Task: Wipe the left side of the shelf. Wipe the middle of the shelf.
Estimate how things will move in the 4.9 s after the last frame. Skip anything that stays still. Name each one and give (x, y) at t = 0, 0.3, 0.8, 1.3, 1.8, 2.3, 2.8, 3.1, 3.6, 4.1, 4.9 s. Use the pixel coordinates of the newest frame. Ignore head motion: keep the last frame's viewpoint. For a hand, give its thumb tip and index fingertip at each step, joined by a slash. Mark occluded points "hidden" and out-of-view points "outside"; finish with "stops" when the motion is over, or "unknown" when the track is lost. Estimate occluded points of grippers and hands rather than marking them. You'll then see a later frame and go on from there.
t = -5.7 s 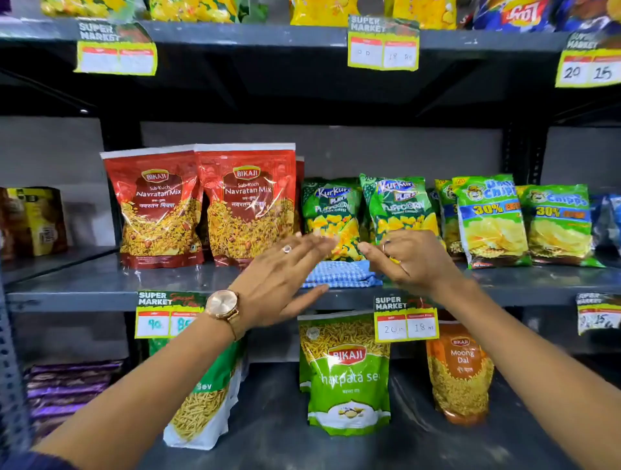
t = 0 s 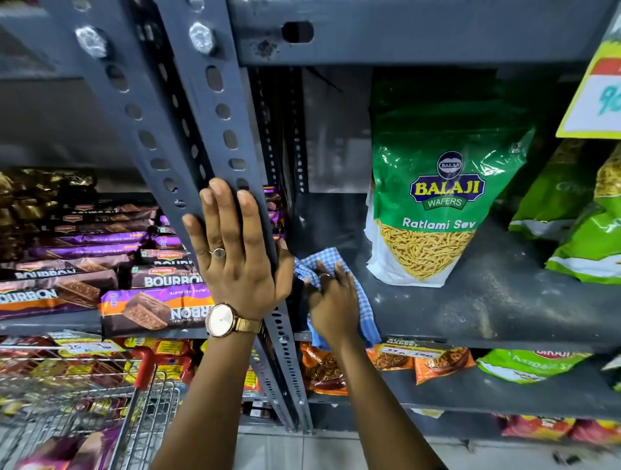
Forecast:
blue checked cloth: (338, 291) (337, 260) (336, 302) (353, 354) (345, 299) (411, 323) (452, 299) (443, 313) (567, 305) (536, 309) (511, 257)
left hand: (278, 232)/(226, 188) (275, 232)/(233, 186) (279, 231)/(235, 185) (275, 234)/(235, 182) (278, 237)/(235, 187) (287, 243)/(238, 201) (289, 262)/(241, 205) (301, 263)/(242, 213) (432, 308)/(428, 287) (457, 321)/(444, 306) (453, 319)/(441, 305)
right hand: (311, 281)/(313, 266) (308, 252)/(311, 236) (305, 300)/(295, 277) (353, 336)/(358, 334) (324, 310)/(302, 288) (412, 326)/(388, 311) (461, 289)/(431, 270) (445, 336)/(400, 310) (584, 297)/(553, 265) (536, 293)/(528, 283) (502, 242)/(513, 231)

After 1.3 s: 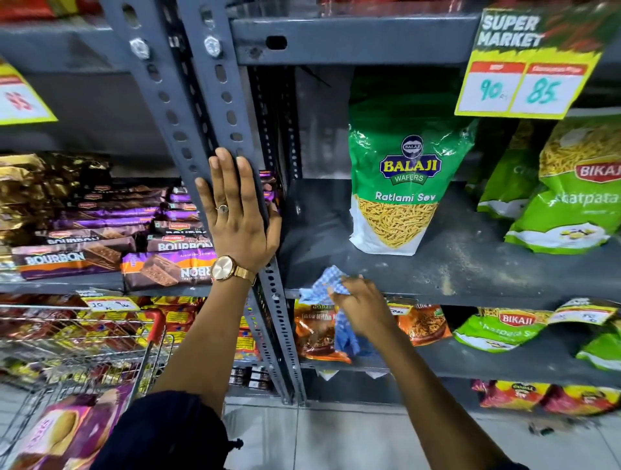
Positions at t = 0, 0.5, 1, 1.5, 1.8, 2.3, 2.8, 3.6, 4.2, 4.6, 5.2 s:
blue checked cloth: (332, 305) (328, 263) (381, 281) (414, 260) (410, 274) (510, 265) (489, 272) (475, 232) (473, 199) (452, 210) (441, 202)
left hand: (267, 201)/(233, 154) (268, 203)/(233, 157) (276, 207)/(236, 169) (277, 223)/(238, 171) (286, 223)/(239, 176) (398, 267)/(396, 251) (420, 279)/(412, 270) stops
right hand: (332, 290)/(337, 291) (310, 272)/(292, 255) (382, 283)/(363, 272) (422, 251)/(398, 236) (411, 294)/(373, 272) (523, 257)/(501, 233) (489, 257)/(485, 251) (467, 219)/(478, 210) (471, 183)/(465, 178) (448, 195)/(444, 196) (425, 196)/(424, 183)

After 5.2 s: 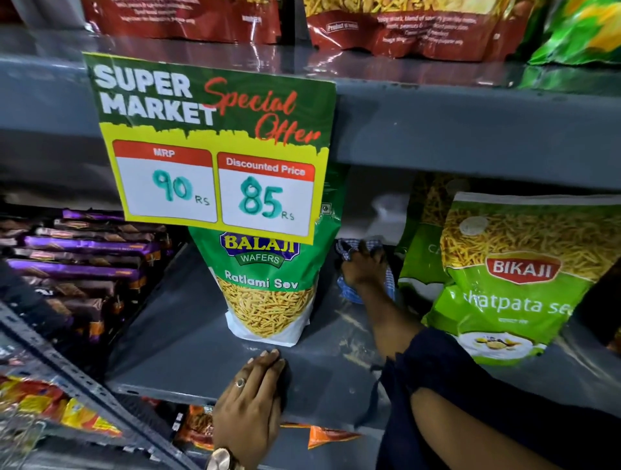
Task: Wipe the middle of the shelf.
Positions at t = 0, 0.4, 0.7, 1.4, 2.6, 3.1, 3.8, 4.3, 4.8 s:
blue checked cloth: (364, 271) (366, 318) (361, 287) (364, 327) (360, 339) (343, 358) (355, 397) (393, 371) (436, 406)
left hand: (276, 388)/(283, 370) (276, 392)/(280, 371) (274, 392)/(282, 370) (279, 381)/(283, 368) (277, 395)/(281, 365) (272, 394)/(282, 365) (266, 403)/(280, 368) (270, 401)/(281, 368) (272, 400)/(282, 368)
right hand: (344, 263)/(349, 246) (358, 310)/(346, 290) (369, 267)/(363, 262) (351, 315)/(345, 304) (354, 335)/(326, 315) (348, 355)/(303, 346) (361, 390)/(314, 384) (384, 361)/(354, 341) (421, 391)/(411, 354)

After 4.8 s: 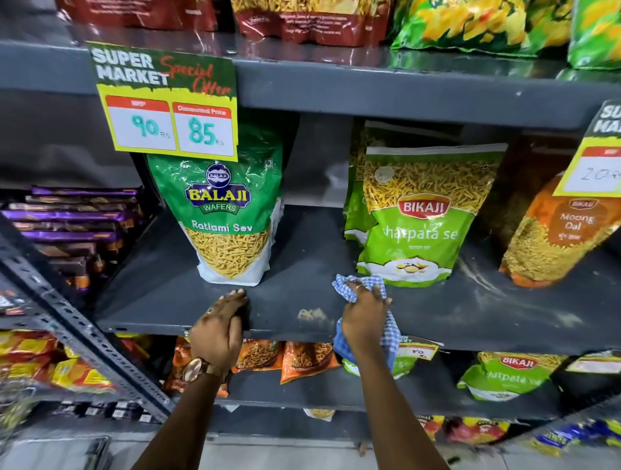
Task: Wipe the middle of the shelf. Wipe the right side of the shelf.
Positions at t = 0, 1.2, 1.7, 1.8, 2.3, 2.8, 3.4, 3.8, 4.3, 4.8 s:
blue checked cloth: (367, 315) (307, 306) (416, 313) (437, 314) (424, 309) (514, 321) (512, 324) (483, 267) (471, 249) (460, 243)
left hand: (238, 314)/(246, 297) (248, 322)/(252, 303) (314, 329)/(312, 310) (330, 326)/(330, 306) (350, 315)/(337, 298) (353, 319)/(340, 301) (394, 305)/(388, 300) (386, 292)/(383, 288) stops
right hand: (355, 305)/(350, 281) (318, 306)/(280, 311) (434, 309)/(393, 320) (455, 309)/(414, 319) (429, 308)/(387, 310) (518, 308)/(477, 313) (522, 315)/(478, 304) (474, 257)/(470, 248) (474, 227)/(470, 226) (447, 226)/(441, 221)

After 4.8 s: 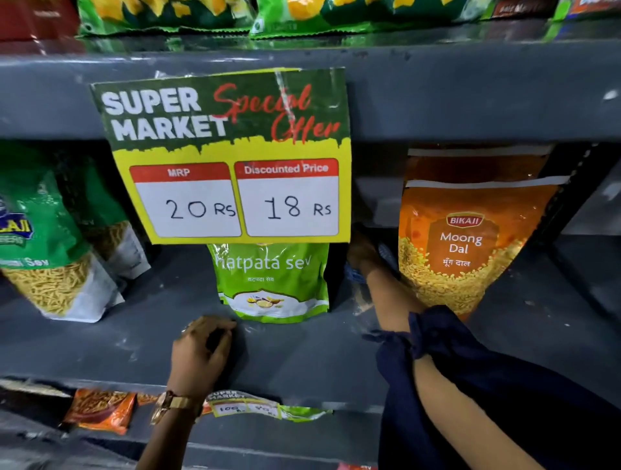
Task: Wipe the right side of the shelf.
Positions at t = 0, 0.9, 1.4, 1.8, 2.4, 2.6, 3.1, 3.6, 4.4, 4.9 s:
blue checked cloth: (369, 264) (375, 346) (369, 292) (368, 334) (391, 390) (345, 358) (405, 388) (424, 389) (420, 330) (459, 392)
left hand: (226, 334)/(233, 326) (226, 334)/(233, 329) (224, 336)/(235, 328) (221, 337)/(235, 329) (221, 339)/(234, 331) (218, 341)/(234, 332) (217, 341)/(235, 334) (336, 340)/(345, 327) (450, 292)/(437, 245) (433, 297)/(411, 260)
right hand: (351, 245)/(351, 237) (357, 327)/(344, 301) (350, 288)/(350, 281) (342, 324)/(335, 304) (394, 369)/(358, 343) (357, 354)/(317, 336) (423, 381)/(371, 361) (436, 395)/(380, 369) (425, 331)/(388, 300) (484, 393)/(422, 366)

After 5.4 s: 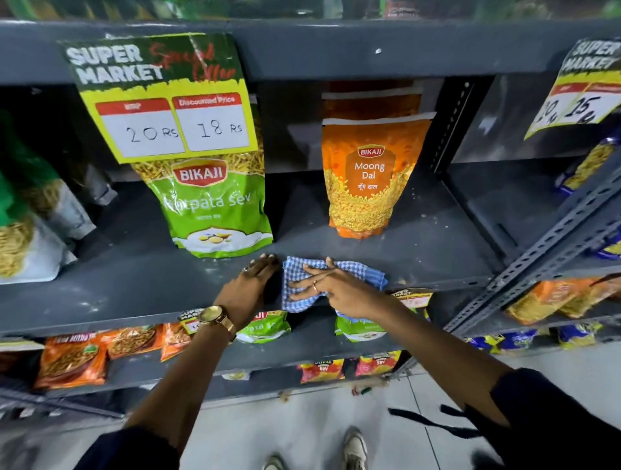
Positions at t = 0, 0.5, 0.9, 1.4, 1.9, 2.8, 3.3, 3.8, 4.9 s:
blue checked cloth: (328, 284) (343, 273) (348, 287) (369, 270) (431, 272) (454, 224) (432, 201) (424, 207) (483, 294)
left hand: (264, 291)/(279, 261) (286, 290)/(275, 266) (271, 287)/(274, 260) (277, 293)/(284, 263) (319, 268)/(323, 247) (359, 250)/(353, 241) (361, 250)/(353, 241) (357, 257)/(354, 238) (358, 260)/(353, 242)
right hand: (337, 292)/(294, 293) (353, 275)/(312, 268) (367, 279)/(321, 278) (386, 262)/(345, 266) (452, 268)/(410, 280) (465, 209)/(463, 199) (427, 188)/(428, 182) (408, 206)/(400, 191) (464, 275)/(454, 263)

